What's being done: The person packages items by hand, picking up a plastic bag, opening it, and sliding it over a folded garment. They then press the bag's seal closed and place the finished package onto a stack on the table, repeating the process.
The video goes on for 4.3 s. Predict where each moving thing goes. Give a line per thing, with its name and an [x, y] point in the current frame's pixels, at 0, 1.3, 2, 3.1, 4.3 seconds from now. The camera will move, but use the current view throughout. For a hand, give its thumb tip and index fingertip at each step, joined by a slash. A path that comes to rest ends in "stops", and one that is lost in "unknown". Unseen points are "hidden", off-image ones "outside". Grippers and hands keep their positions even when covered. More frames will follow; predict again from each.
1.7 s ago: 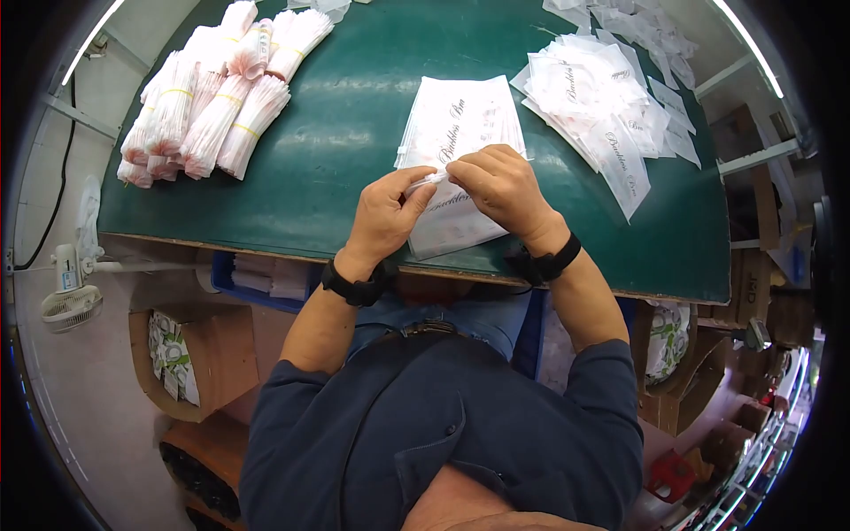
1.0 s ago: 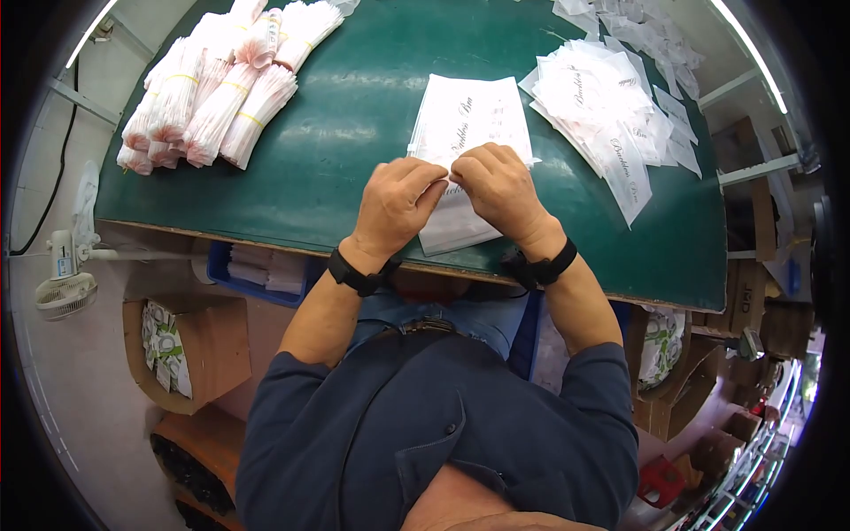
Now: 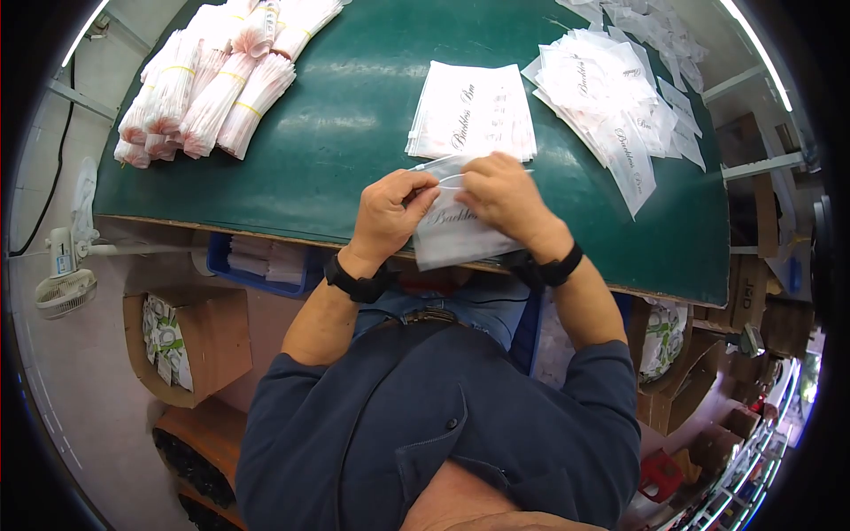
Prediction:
frosted printed zip bag: [467, 212] [482, 220] [476, 228] [484, 203] [462, 221]
loose pile of frosted bags: [600, 98] [600, 98] [600, 98] [618, 91] [596, 76]
left hand: [435, 195]/[432, 184] [441, 206]/[442, 197] [483, 292]/[511, 252] [454, 253]/[460, 196] [436, 190]/[432, 174]
right hand: [470, 193]/[479, 183] [481, 156]/[476, 137] [447, 168]/[439, 151] [600, 151]/[608, 121] [455, 191]/[459, 182]

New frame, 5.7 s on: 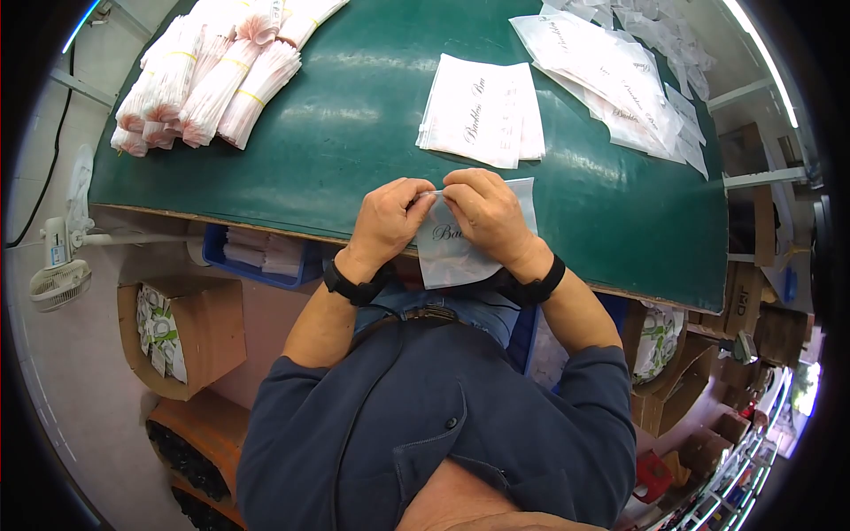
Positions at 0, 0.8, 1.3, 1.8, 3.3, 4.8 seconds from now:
frosted printed zip bag: [471, 230] [482, 238] [494, 254] [479, 223] [634, 80] [634, 80]
frosted printed zip bag: [481, 110] [481, 110] [481, 110] [481, 110] [486, 107] [497, 104]
right hand: [450, 200]/[447, 191] [468, 207]/[482, 197] [451, 211]/[462, 195] [476, 179]/[479, 169] [484, 160]/[487, 135] [487, 157]/[496, 152]

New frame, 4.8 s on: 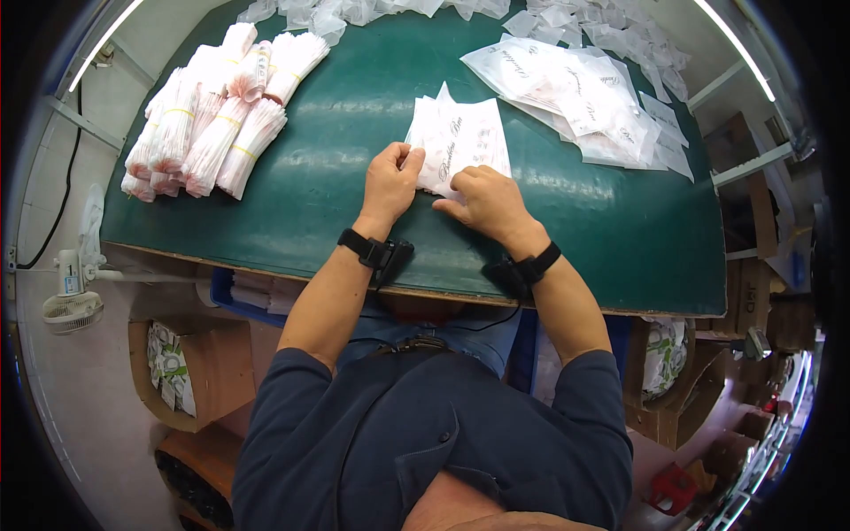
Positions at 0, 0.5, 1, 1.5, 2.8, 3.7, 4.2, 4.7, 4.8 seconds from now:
frosted printed zip bag: [458, 143] [458, 225] [460, 236] [458, 249] [454, 309] [554, 134] stops
frosted printed zip bag: hidden [451, 147] [451, 147] [451, 147] [451, 147] [454, 147] [458, 149] [449, 216] [446, 221]
left hand: [423, 153]/[420, 156] [419, 209]/[416, 208] [423, 221]/[421, 218] [409, 229]/[406, 216] [441, 348]/[460, 336] [414, 166]/[394, 154] [415, 161]/[407, 159] [412, 218]/[409, 213] [412, 220]/[408, 216]
right hand: [453, 195]/[461, 189] [447, 207]/[453, 200] [436, 219]/[431, 212] [475, 230]/[491, 222] [413, 279]/[415, 266] [484, 156]/[487, 130] [456, 189]/[457, 168] [455, 212]/[447, 198] [446, 213]/[441, 202]

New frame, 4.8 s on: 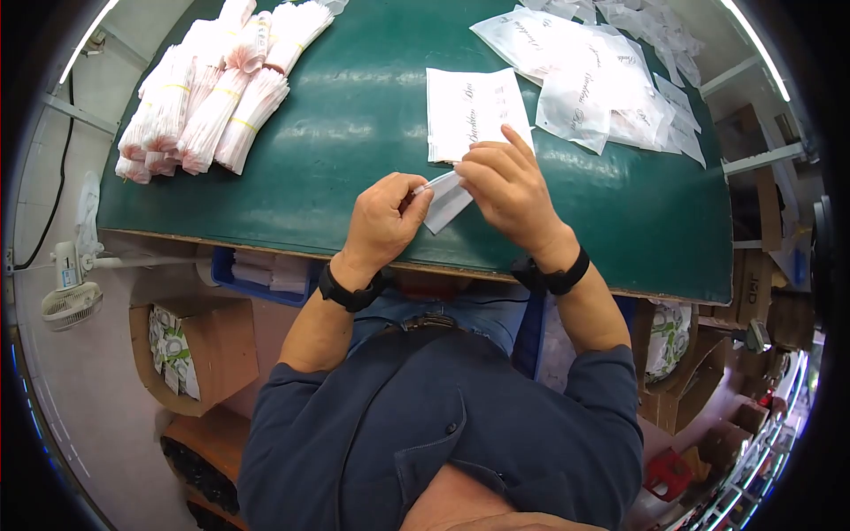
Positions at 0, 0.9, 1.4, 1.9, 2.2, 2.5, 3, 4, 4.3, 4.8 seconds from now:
frosted printed zip bag: [465, 194] [456, 221] [471, 238] [505, 216] [568, 104] stops
frosted printed zip bag: [475, 114] [475, 114] [475, 114] [475, 114] [475, 114] [476, 111] [482, 177] [476, 216] [467, 222] [480, 245]
left hand: [429, 192]/[424, 188] [401, 193]/[389, 169] [462, 272]/[472, 255] [466, 214]/[471, 180] [442, 146]/[423, 123] [444, 138]/[429, 121] [455, 147]/[453, 139] [435, 202]/[434, 195] [420, 213]/[417, 203] [451, 260]/[464, 235]
right hand: [466, 185]/[461, 173] [491, 197]/[503, 185] [427, 199]/[431, 190] [496, 145]/[496, 141] [566, 100]/[577, 78] [493, 155]/[496, 134] [477, 141]/[480, 124] [451, 203]/[454, 193] [482, 195]/[494, 185] [451, 203]/[464, 190]

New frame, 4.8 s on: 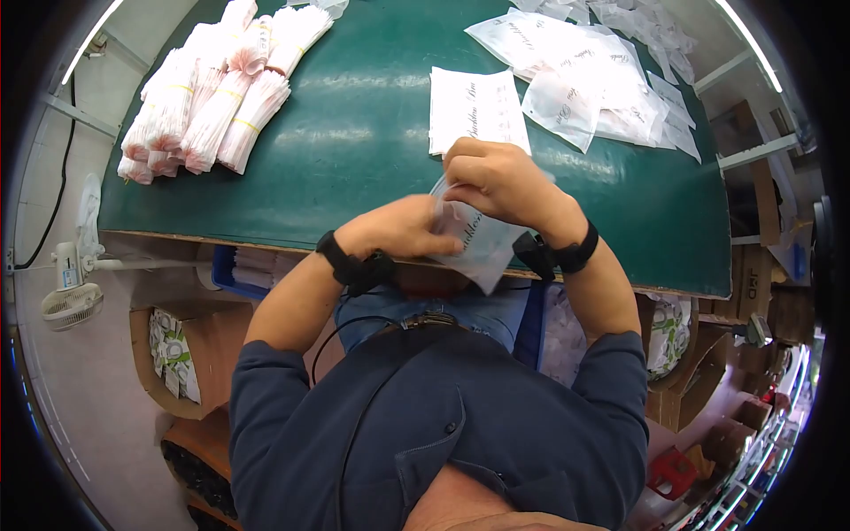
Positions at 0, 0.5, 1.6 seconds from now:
frosted printed zip bag: [478, 236] [472, 266] [447, 189]
left hand: [450, 253]/[463, 229] [468, 290]/[492, 275] [485, 266]/[500, 259]
right hand: [450, 196]/[461, 183] [434, 214]/[442, 201] [467, 161]/[477, 168]

